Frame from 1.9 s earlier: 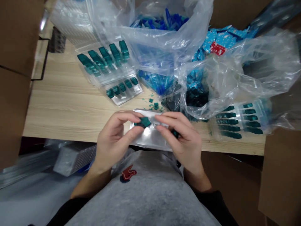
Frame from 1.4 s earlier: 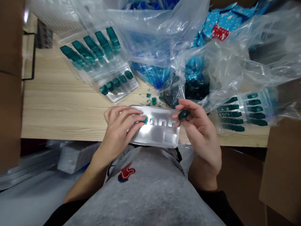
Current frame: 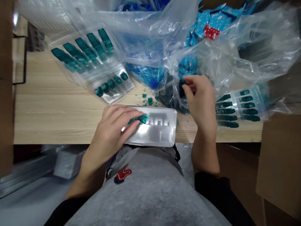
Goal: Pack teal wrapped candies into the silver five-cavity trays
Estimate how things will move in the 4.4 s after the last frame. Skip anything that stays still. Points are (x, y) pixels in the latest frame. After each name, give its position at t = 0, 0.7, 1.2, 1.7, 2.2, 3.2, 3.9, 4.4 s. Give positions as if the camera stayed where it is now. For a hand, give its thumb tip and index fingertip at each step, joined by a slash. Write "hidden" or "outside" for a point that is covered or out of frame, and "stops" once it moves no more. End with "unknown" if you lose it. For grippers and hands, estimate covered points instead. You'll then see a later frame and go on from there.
teal wrapped candy: (143, 119) (147, 121) (149, 122) stops
teal wrapped candy: hidden hidden hidden (203, 88) (181, 106) (170, 124) (157, 125) (128, 138)
teal wrapped candy: hidden hidden hidden hidden hidden (192, 125) (181, 126) (206, 109)
left hand: (141, 123)/(147, 116) (149, 127)/(157, 121) (146, 127)/(153, 119) (150, 106)/(159, 99) (167, 110)/(174, 100) (155, 124)/(165, 121) (152, 129)/(154, 135) (135, 138)/(126, 144)
right hand: (180, 89)/(174, 83) (176, 88)/(172, 91) (180, 89)/(174, 92) (199, 90)/(202, 87) (185, 110)/(193, 107) (170, 121)/(173, 118) (163, 123)/(161, 120) (194, 105)/(199, 107)

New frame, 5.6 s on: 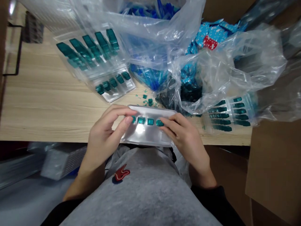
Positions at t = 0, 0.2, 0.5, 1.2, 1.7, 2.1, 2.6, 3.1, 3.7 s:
teal wrapped candy: hidden hidden (175, 125) (167, 134) (163, 130) (162, 137) (183, 130) (170, 124) (171, 124)
teal wrapped candy: hidden hidden hidden hidden (182, 135) (181, 139) (194, 134) (197, 127) (199, 119)
left hand: (130, 117)/(137, 114) (140, 121)/(146, 117) (147, 125)/(156, 120) (157, 136)/(157, 138) (159, 138)/(163, 124) (163, 141)/(159, 137) (160, 139)/(168, 136) (145, 141)/(147, 138) (142, 141)/(141, 148)
right hand: (161, 127)/(158, 121) (160, 127)/(157, 121) (171, 131)/(168, 107) (177, 128)/(177, 124) (163, 137)/(165, 124) (162, 142)/(162, 130) (181, 133)/(186, 120) (169, 129)/(164, 119) (187, 117)/(184, 108)

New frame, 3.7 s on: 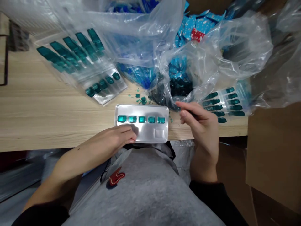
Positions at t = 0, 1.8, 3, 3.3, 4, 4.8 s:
silver five-cavity tray: (142, 124) (106, 87) stops
teal wrapped candy: (188, 112) (229, 127) (154, 132) (154, 130) (145, 138) (163, 120)
right hand: (177, 111)/(173, 102) (225, 128)/(235, 117) (151, 137)/(147, 113) (157, 133)/(155, 125) (145, 146)/(144, 128) (164, 123)/(159, 116)

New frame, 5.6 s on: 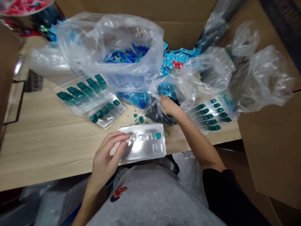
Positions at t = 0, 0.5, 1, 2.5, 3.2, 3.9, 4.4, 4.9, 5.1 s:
silver five-cavity tray: (142, 143) (142, 143) (142, 143) (142, 143) (142, 143) (138, 141) stops
teal wrapped candy: hidden hidden (171, 97) (144, 142) (139, 147) (157, 130) (149, 135) hidden hidden
teal wrapped candy: hidden hidden hidden hidden hidden (167, 132) (157, 136) (144, 142) (142, 142)
left hand: (123, 142)/(129, 139) (119, 143)/(126, 141) (120, 137)/(127, 135) (139, 146)/(144, 136) (133, 149)/(143, 139) (112, 140)/(115, 132) (118, 140)/(123, 135) (139, 144)/(140, 138) (137, 143)/(140, 137)
right hand: (157, 105)/(154, 100) (155, 103)/(157, 103) (168, 97)/(165, 93) (141, 141)/(142, 135) (137, 145)/(141, 143) (158, 133)/(155, 128) (148, 139)/(147, 138) (139, 149)/(131, 119) (141, 151)/(131, 119)

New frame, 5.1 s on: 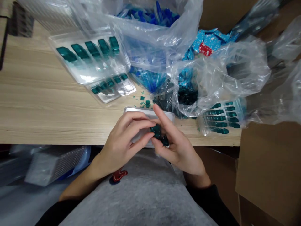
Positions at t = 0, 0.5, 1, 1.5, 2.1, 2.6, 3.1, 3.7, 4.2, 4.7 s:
teal wrapped candy: (157, 131) (155, 129) (151, 130) (149, 127) (151, 128) (149, 130) (151, 133) (153, 137) (141, 138) (147, 143)
teal wrapped candy: (165, 141) (164, 135) (169, 138) (168, 140) (167, 144) (167, 146) hidden hidden hidden hidden
left hand: (149, 130)/(154, 125) (149, 132)/(154, 130) (145, 127)/(153, 127) (145, 130)/(147, 127) (146, 131)/(152, 127) (141, 131)/(143, 130) (144, 135)/(146, 139) (143, 138)/(144, 137) (142, 133)/(145, 131) (145, 134)/(153, 135)
right hand: (151, 140)/(152, 101) (149, 140)/(158, 102) (153, 138)/(150, 113) (152, 135)/(146, 131) (153, 134)/(150, 137) (155, 136)/(152, 140) (155, 136)/(151, 133) (158, 140)/(156, 141) (150, 149)/(147, 146) (155, 139)/(147, 137)

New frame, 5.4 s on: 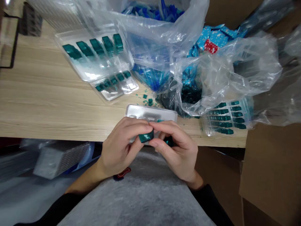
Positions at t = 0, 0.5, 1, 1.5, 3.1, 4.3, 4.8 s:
teal wrapped candy: (146, 136) (142, 137) (147, 133) (145, 140) (150, 120) (152, 119) hidden
teal wrapped candy: (169, 141) hidden hidden hidden (191, 120) (148, 135) (143, 120)
left hand: (145, 132)/(154, 130) (145, 131)/(142, 130) (146, 133)/(143, 133) (149, 137)/(149, 130) (149, 128)/(151, 118) (144, 140)/(146, 133) (142, 126)/(144, 120)
right hand: (149, 142)/(147, 126) (149, 137)/(144, 129) (152, 132)/(146, 126) (150, 142)/(146, 142) (186, 122)/(186, 107) (150, 142)/(150, 129) (153, 131)/(148, 121)

